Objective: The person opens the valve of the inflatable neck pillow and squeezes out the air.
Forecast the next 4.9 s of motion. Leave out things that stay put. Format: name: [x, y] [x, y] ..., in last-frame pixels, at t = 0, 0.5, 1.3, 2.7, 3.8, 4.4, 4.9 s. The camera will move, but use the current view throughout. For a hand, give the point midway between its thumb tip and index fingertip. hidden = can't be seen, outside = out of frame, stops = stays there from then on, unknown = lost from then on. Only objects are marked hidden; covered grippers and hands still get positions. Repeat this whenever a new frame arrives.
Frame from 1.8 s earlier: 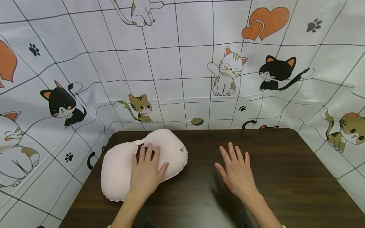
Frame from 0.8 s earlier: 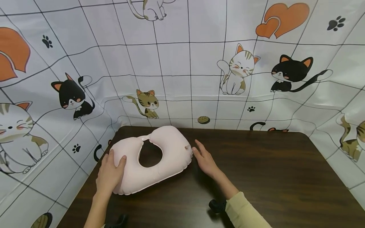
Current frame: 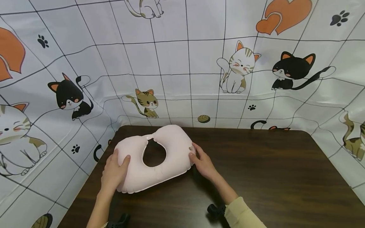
pink inflatable neck pillow: [156, 168] [168, 168] [194, 170] [211, 170] stops
left hand: [121, 152] [133, 151] [158, 149] [176, 148] [187, 158] stops
right hand: [189, 147] [202, 151] [232, 160] [251, 166] [248, 159] [252, 159] [255, 158]

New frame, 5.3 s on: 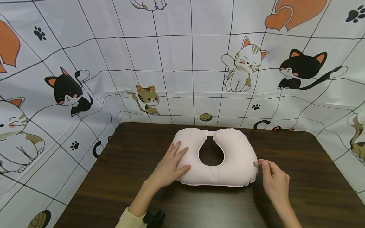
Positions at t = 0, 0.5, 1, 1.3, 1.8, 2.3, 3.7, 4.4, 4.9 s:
left hand: [187, 157] [186, 149] [189, 132] [194, 132] [196, 134] [196, 136] [193, 140] [192, 144] [192, 144]
right hand: [259, 160] [247, 143] [235, 129] [227, 129] [223, 134] [222, 136] [225, 140] [224, 144] [226, 144]

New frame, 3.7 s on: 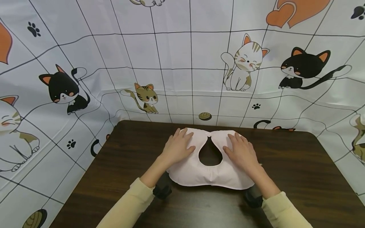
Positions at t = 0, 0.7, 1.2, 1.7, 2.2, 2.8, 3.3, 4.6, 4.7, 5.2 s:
left hand: [192, 140] [191, 144] [191, 144] [187, 145] [186, 148] [187, 152] [187, 151] [189, 152] [190, 153] [190, 156]
right hand: [224, 140] [224, 144] [226, 144] [230, 144] [229, 148] [228, 150] [228, 150] [231, 154] stops

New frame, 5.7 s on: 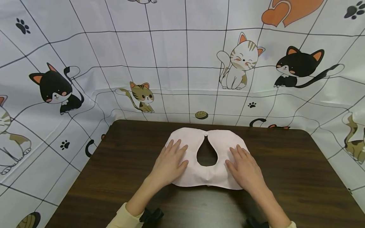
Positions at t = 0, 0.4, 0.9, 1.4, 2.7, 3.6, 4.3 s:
left hand: [185, 153] [186, 157] [184, 163] [183, 162] [189, 173] [190, 174] [199, 182]
right hand: [227, 155] [228, 159] [230, 161] [230, 164] [227, 174] [223, 175] [211, 182]

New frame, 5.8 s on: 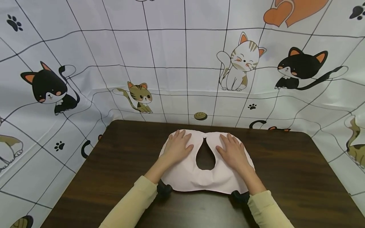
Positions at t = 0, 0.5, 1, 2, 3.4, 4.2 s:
left hand: [190, 139] [189, 140] [189, 141] [187, 148] [185, 158] [187, 159]

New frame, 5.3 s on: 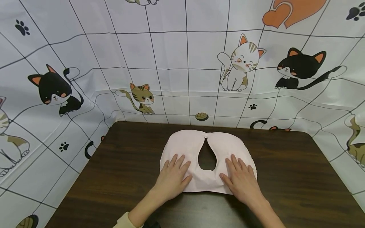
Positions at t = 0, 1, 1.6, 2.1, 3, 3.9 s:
left hand: [188, 169] [190, 170] [187, 172] [197, 177] [197, 178] [194, 137]
right hand: [221, 166] [218, 174] [222, 177] [211, 182] [209, 181] [215, 139]

